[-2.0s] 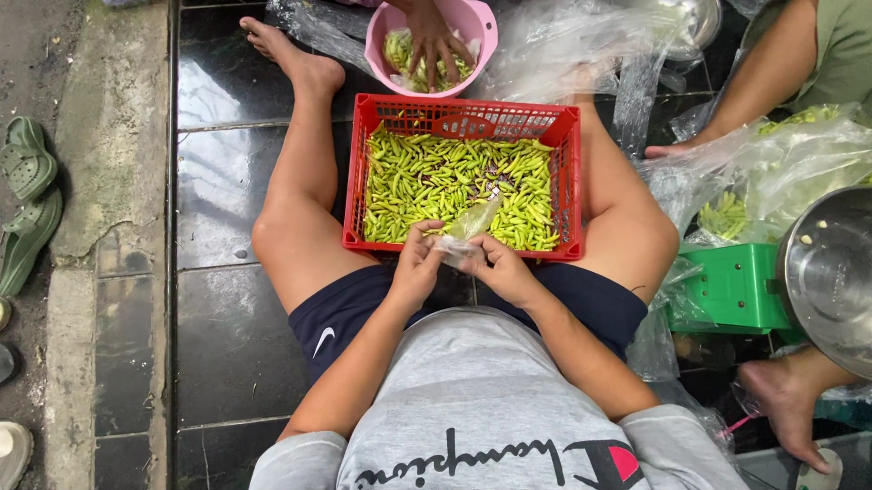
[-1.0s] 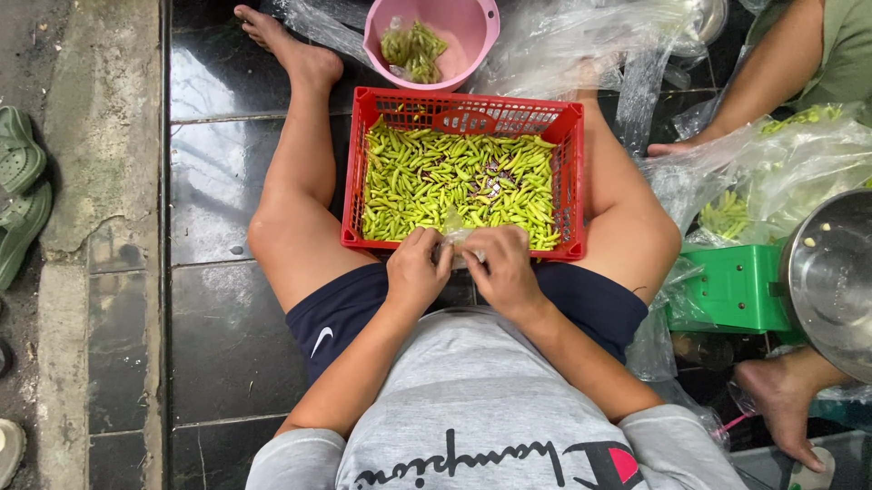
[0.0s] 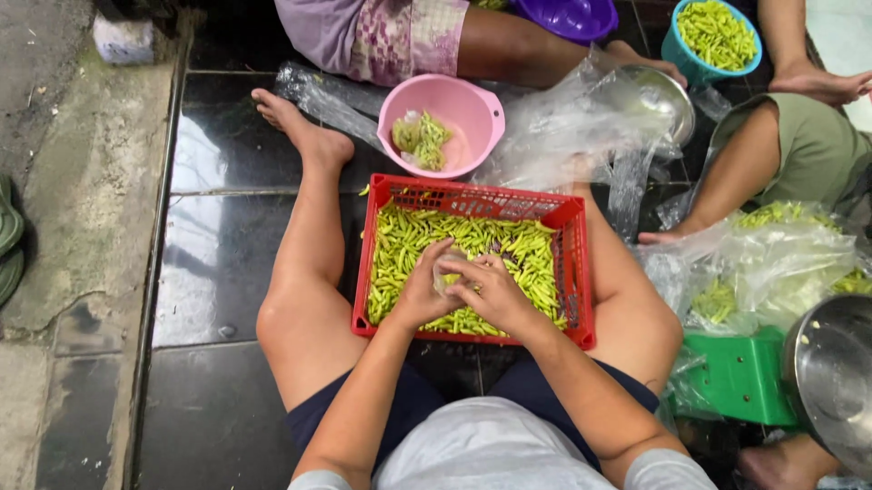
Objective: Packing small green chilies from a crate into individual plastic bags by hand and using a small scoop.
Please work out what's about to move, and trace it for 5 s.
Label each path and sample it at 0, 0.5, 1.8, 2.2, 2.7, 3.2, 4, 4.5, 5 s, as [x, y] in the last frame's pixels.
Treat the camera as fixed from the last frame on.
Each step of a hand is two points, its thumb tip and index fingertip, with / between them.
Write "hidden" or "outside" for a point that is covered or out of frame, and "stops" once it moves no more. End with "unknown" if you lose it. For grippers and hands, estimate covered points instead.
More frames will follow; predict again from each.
small clear plastic bag: [450, 272] [410, 254] [422, 247] [436, 251] [429, 254] [425, 257] [439, 258] stops
handful of green chilies: hidden hidden [463, 279] [481, 244] [428, 250] [426, 256] hidden hidden hidden
left hand: [468, 300]/[453, 242] [444, 264]/[403, 224] [447, 263]/[410, 221] [453, 270]/[427, 228] [452, 269]/[426, 225] [451, 268]/[420, 225] [442, 258]/[433, 235] [428, 250]/[428, 248] [429, 265]/[423, 248]
right hand: [448, 290]/[439, 268] [458, 228]/[460, 216] [453, 288]/[454, 276] [466, 255]/[460, 247] [440, 260]/[412, 241] [437, 248]/[403, 241] [448, 247]/[446, 231] [439, 268]/[434, 261] [450, 263]/[443, 253]

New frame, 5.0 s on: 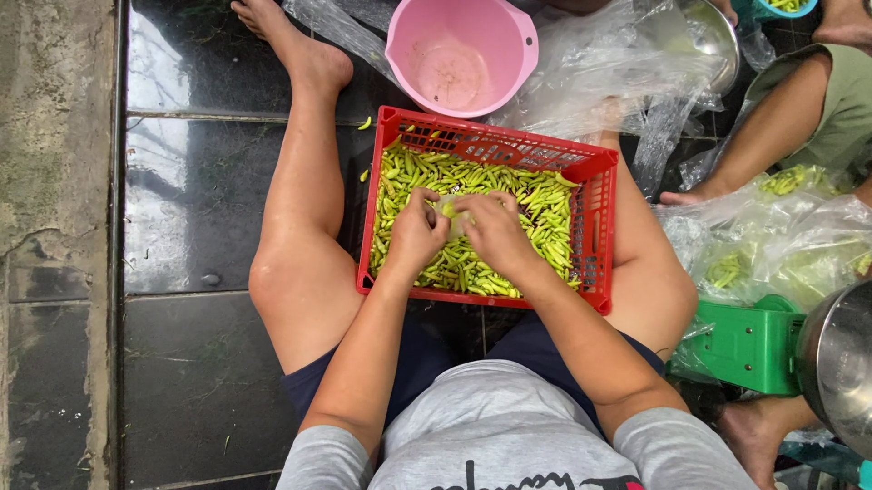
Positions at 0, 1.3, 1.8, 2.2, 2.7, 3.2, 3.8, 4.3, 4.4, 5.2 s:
handful of green chilies: hidden [481, 256] [508, 217] [459, 213] [454, 221] [458, 217] [452, 215] [456, 211] [453, 217] hidden
left hand: [443, 222]/[437, 202] [442, 209]/[434, 204] [443, 205]/[441, 202] [438, 204]/[437, 203] [432, 203]/[432, 202] [436, 201]/[436, 199] [433, 201]/[433, 200] [445, 213]/[438, 199] [440, 213]/[435, 200] [447, 225]/[443, 204]
right hand: [466, 221]/[459, 209] [478, 269]/[474, 254] [492, 228]/[491, 211] [453, 228]/[450, 208] [461, 185]/[450, 178] [466, 206]/[468, 195] [461, 230]/[468, 212] [461, 216]/[467, 201] [468, 216]/[475, 203] [467, 215]/[466, 210]

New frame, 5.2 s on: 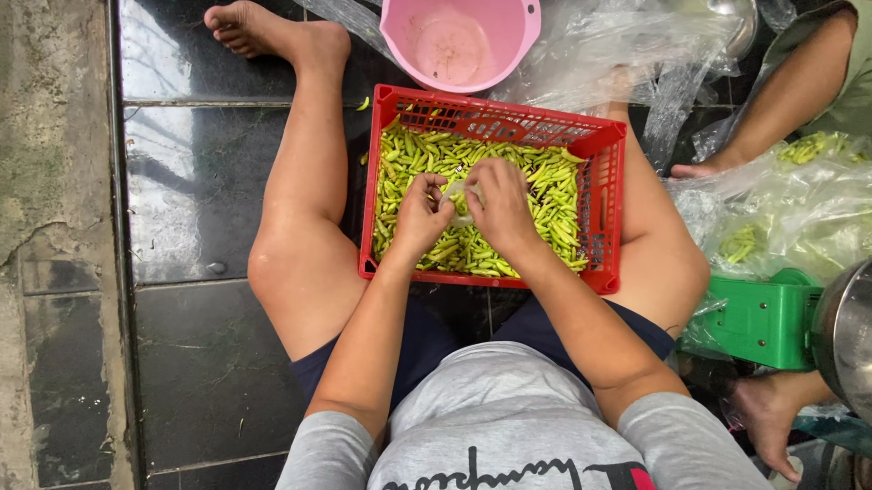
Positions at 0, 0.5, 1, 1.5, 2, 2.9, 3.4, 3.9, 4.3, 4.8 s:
small clear plastic bag: [458, 199] [461, 198] [464, 198] [464, 200] [464, 199] [459, 197] [459, 195] [476, 181] [478, 210] [509, 193]
handful of green chilies: hidden hidden hidden [478, 246] [495, 212] [458, 195] [458, 197] hidden hidden hidden
left hand: [449, 205]/[444, 184] [451, 192]/[445, 187] [452, 187]/[447, 190] [451, 189]/[445, 188] [448, 189]/[444, 188] [443, 186]/[441, 185] [443, 185]/[442, 184] [482, 231]/[457, 165] [478, 241]/[471, 194] [475, 253]/[468, 213]
right hand: [469, 195]/[468, 189] [502, 190]/[490, 187] [457, 267]/[466, 224] [478, 260]/[470, 233] [495, 224]/[487, 205] [466, 199]/[451, 176] [476, 196]/[474, 176] [509, 184]/[510, 169] [481, 227]/[483, 177] [655, 125]/[678, 114]

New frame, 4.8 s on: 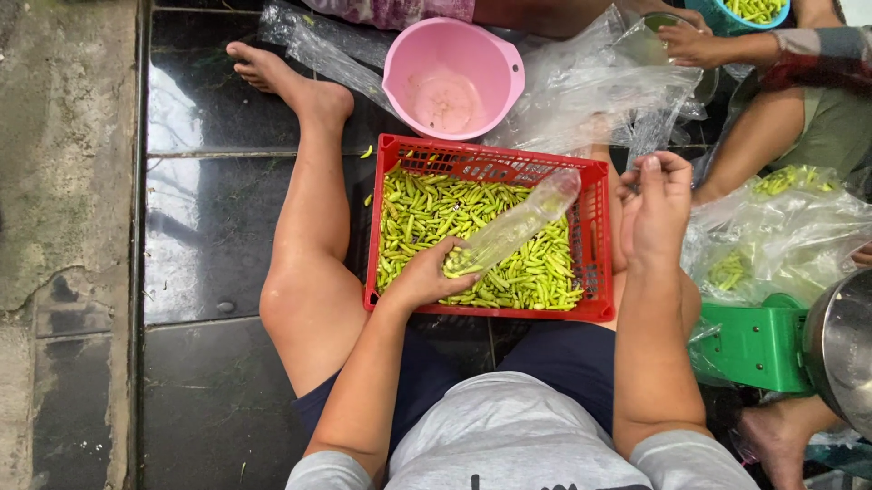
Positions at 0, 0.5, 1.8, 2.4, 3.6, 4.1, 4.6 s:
small clear plastic bag: [507, 229] [505, 235] [423, 259] [498, 346] [500, 355] [499, 342] [498, 367]
left hand: [478, 285]/[470, 248] [480, 288]/[473, 249] [411, 274]/[449, 277] [537, 402]/[562, 345] [555, 400]/[560, 346] [539, 375]/[533, 345] [556, 394]/[551, 348]
right hand: [633, 165]/[652, 155] [639, 172]/[625, 170] [554, 328]/[490, 332] [509, 336]/[498, 342] [542, 386]/[560, 343] [541, 366]/[555, 367] [543, 396]/[537, 363]

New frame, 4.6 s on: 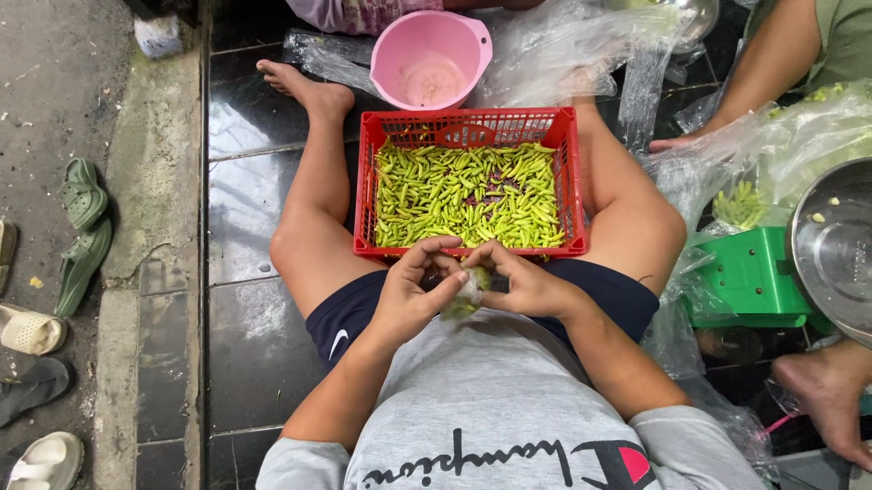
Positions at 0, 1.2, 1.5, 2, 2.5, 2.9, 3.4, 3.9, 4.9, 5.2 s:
small clear plastic bag: [466, 294] [453, 85] stops
small clear plastic bag: hidden hidden hidden hidden [486, 171] [490, 196] [469, 230] [472, 231] [505, 216] [499, 233]
left hand: [466, 279]/[459, 240] [432, 226]/[429, 208] [431, 229]/[431, 212] [432, 233]/[434, 219] [456, 205]/[463, 206] [479, 223]/[470, 231] [493, 244]/[476, 245] [488, 246]/[473, 247] [504, 248]/[494, 242] [495, 245]/[490, 230]
right hand: [477, 297]/[467, 266] [495, 65]/[511, 57] [581, 82]/[589, 82] [562, 93]/[566, 71] [490, 228]/[483, 224] [485, 241]/[493, 219] [503, 238]/[499, 229] [502, 241]/[493, 238] [519, 234]/[520, 236] [505, 250]/[509, 239]

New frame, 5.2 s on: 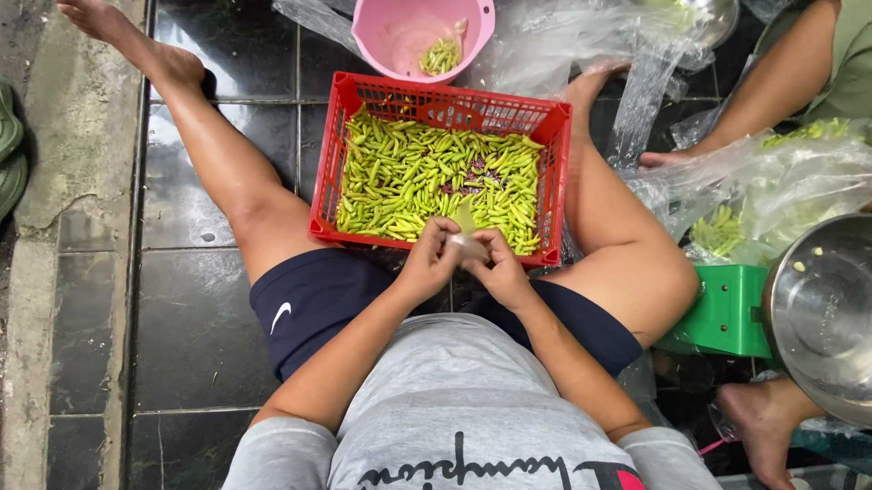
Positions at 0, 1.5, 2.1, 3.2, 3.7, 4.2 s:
small clear plastic bag: [465, 234] [469, 227] [465, 223] [452, 186] [456, 194] [455, 196]
left hand: [459, 247]/[455, 230] [455, 253]/[459, 233] [460, 240]/[457, 234] [472, 202]/[447, 151] [473, 212]/[455, 161] [465, 217]/[453, 163]
right hand: [469, 253]/[475, 241] [462, 261]/[470, 252] [476, 243]/[468, 242] [480, 252]/[478, 207] [475, 253]/[481, 223] [484, 232]/[482, 208]

